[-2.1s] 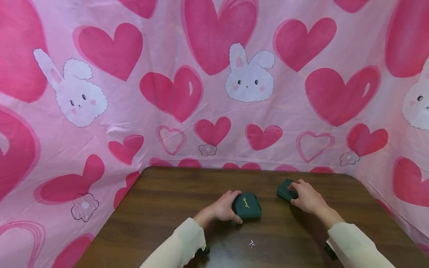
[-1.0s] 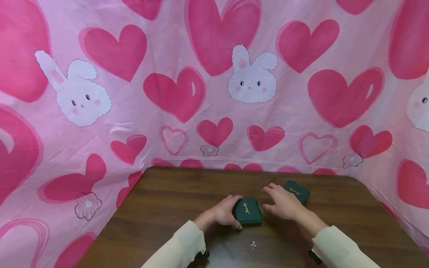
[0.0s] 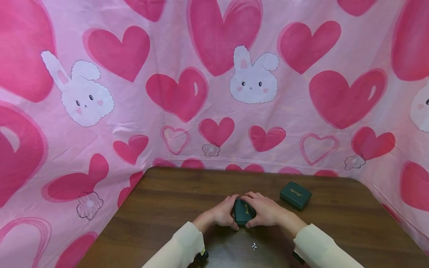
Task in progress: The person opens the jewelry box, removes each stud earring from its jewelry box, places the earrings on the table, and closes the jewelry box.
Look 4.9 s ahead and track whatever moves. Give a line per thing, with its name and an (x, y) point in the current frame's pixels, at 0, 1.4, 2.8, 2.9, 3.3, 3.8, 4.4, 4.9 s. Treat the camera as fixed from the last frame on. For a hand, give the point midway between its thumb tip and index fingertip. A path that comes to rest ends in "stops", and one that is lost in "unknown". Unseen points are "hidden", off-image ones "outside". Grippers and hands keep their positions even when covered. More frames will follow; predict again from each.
green jewelry box lid with gold lettering: (246, 211) (245, 211) (247, 209) (247, 209) (248, 209) (250, 209) (255, 211) (259, 209)
green jewelry box base with black lining: (242, 223) (241, 223) (241, 222) (241, 222) (242, 221) (241, 220) (243, 215) (246, 215)
right hand: (243, 215) (243, 215) (246, 212) (246, 212) (247, 213) (248, 213) (254, 215) (258, 214)

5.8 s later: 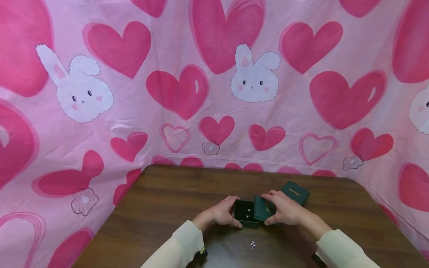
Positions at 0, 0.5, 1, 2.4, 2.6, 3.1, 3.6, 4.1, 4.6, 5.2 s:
green jewelry box lid with gold lettering: (264, 208) (268, 209) (273, 207) (280, 211) stops
right hand: (263, 212) (269, 213) (275, 214) (282, 217) (282, 217) (282, 218) (282, 217) (280, 216) (278, 217) (273, 218)

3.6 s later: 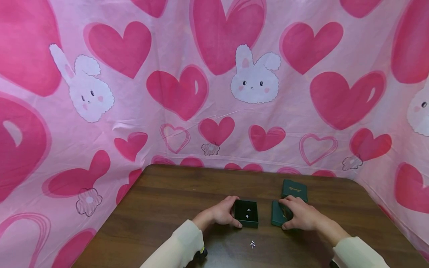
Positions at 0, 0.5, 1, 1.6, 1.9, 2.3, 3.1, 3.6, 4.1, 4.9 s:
right hand: (282, 217) (280, 216) (278, 217) (274, 218) (270, 217) (264, 213) (255, 213) (252, 213) (250, 214) (248, 215)

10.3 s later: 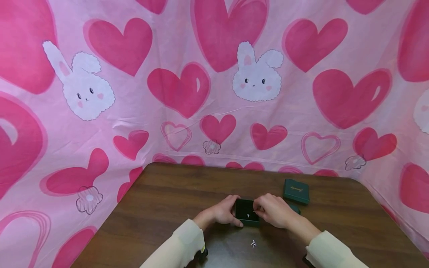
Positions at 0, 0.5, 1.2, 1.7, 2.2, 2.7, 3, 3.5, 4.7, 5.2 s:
small silver stud earring: (254, 211) (255, 212) (256, 215) (258, 219) (259, 223) (259, 230) (260, 238) (261, 244) stops
right hand: (256, 216) (257, 217) (258, 220) (259, 224) (261, 228) (259, 235) (261, 244) (260, 249) (256, 225) (256, 219)

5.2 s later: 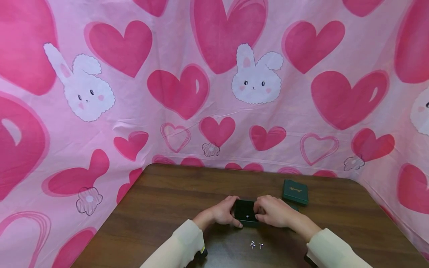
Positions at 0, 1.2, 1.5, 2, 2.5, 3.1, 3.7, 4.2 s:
right hand: (256, 219) (247, 219) stops

